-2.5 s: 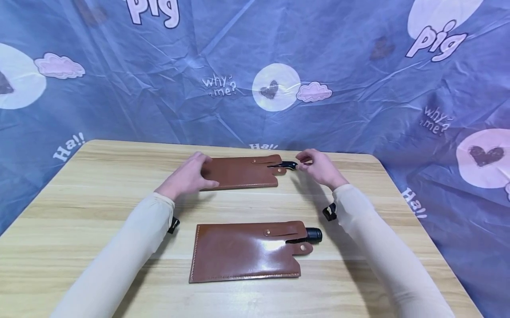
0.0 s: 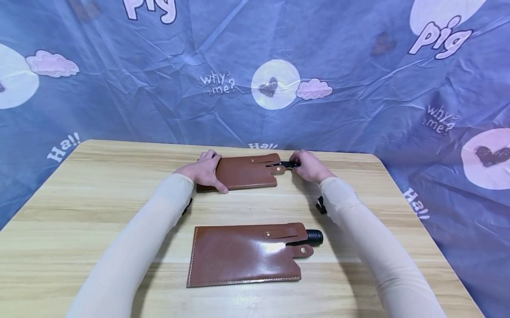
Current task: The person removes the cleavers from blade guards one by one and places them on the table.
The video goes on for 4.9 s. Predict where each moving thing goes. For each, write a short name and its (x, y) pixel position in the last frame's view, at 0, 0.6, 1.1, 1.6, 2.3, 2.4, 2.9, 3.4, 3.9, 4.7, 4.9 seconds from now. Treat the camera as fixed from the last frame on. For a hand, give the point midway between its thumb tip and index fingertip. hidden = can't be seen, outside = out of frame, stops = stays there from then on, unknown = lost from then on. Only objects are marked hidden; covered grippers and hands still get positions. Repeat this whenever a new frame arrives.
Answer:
right hand: (298, 166) (299, 165) (305, 163) (308, 163) (310, 164) (311, 165) (314, 164) (316, 164) stops

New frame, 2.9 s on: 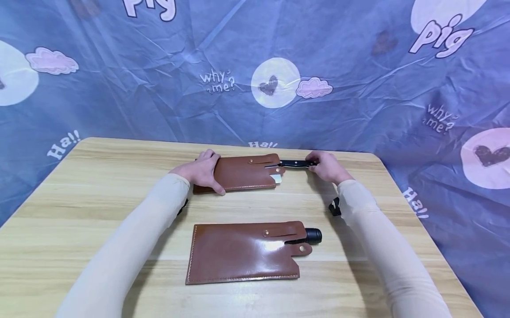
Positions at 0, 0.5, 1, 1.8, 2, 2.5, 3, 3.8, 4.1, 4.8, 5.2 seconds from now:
brown leather blade guard: (237, 173) (236, 173) (235, 173) (234, 172) (234, 173) (233, 172) (232, 172) (231, 174) (231, 173) (229, 175) (226, 175)
cleaver with riveted black handle: (290, 163) (289, 163) (289, 163) (287, 162) (287, 162) (287, 161) (286, 161) (284, 164) (282, 166) (283, 170) (282, 170)
right hand: (314, 163) (315, 163) (316, 163) (318, 162) (318, 162) (319, 161) (320, 162) (321, 163) stops

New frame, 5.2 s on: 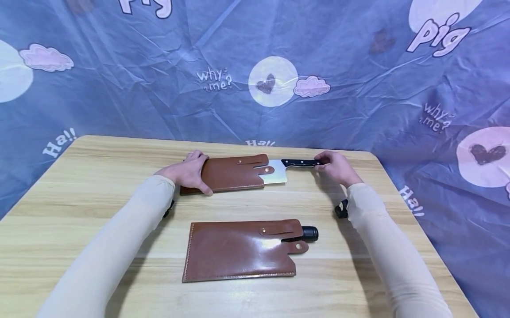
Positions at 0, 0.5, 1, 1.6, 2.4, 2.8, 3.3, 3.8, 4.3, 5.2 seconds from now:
brown leather blade guard: (224, 174) (223, 173) (222, 173) (219, 172) (216, 173) (214, 173) (215, 172) (213, 174) stops
cleaver with riveted black handle: (280, 169) (281, 169) (280, 170) (281, 169) (280, 170) (281, 170) (282, 169) (283, 171) (286, 171) (292, 173)
right hand: (322, 163) (324, 164) (325, 163) (325, 163) (326, 166) (327, 166) (329, 166) (331, 167) (335, 166) (342, 169)

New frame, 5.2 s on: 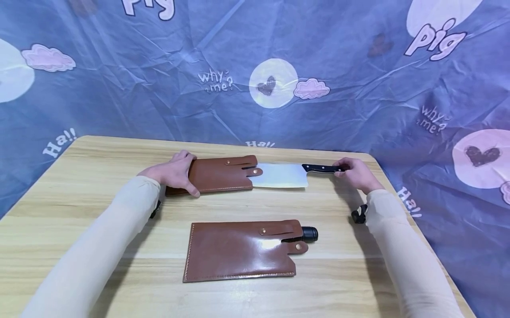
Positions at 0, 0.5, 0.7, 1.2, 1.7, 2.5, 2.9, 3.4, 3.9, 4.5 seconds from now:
brown leather blade guard: (210, 175) (208, 174) (206, 174) (201, 175) (199, 174) stops
cleaver with riveted black handle: (292, 174) (297, 177) stops
left hand: (201, 175) (198, 175) (196, 176) (190, 177) (188, 175) (187, 174) (186, 174) (188, 171) (211, 215) (224, 245)
right hand: (341, 170) (349, 169) (352, 170) (355, 171) (356, 175) (353, 176) (353, 175) (345, 176) (318, 213) (308, 231)

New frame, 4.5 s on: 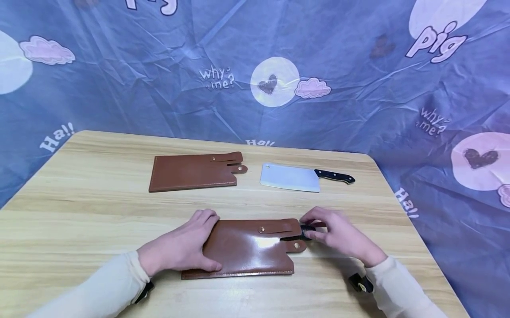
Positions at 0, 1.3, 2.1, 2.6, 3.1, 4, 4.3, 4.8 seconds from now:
brown leather blade guard: (241, 248) (239, 246) (236, 244) (236, 243) stops

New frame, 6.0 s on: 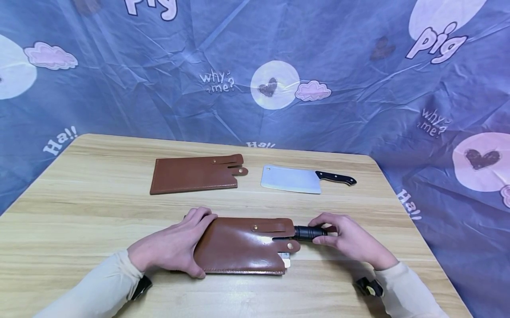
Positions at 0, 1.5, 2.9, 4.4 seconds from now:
cleaver with round ribbed black handle: (303, 233) (300, 233) (296, 233) (291, 236)

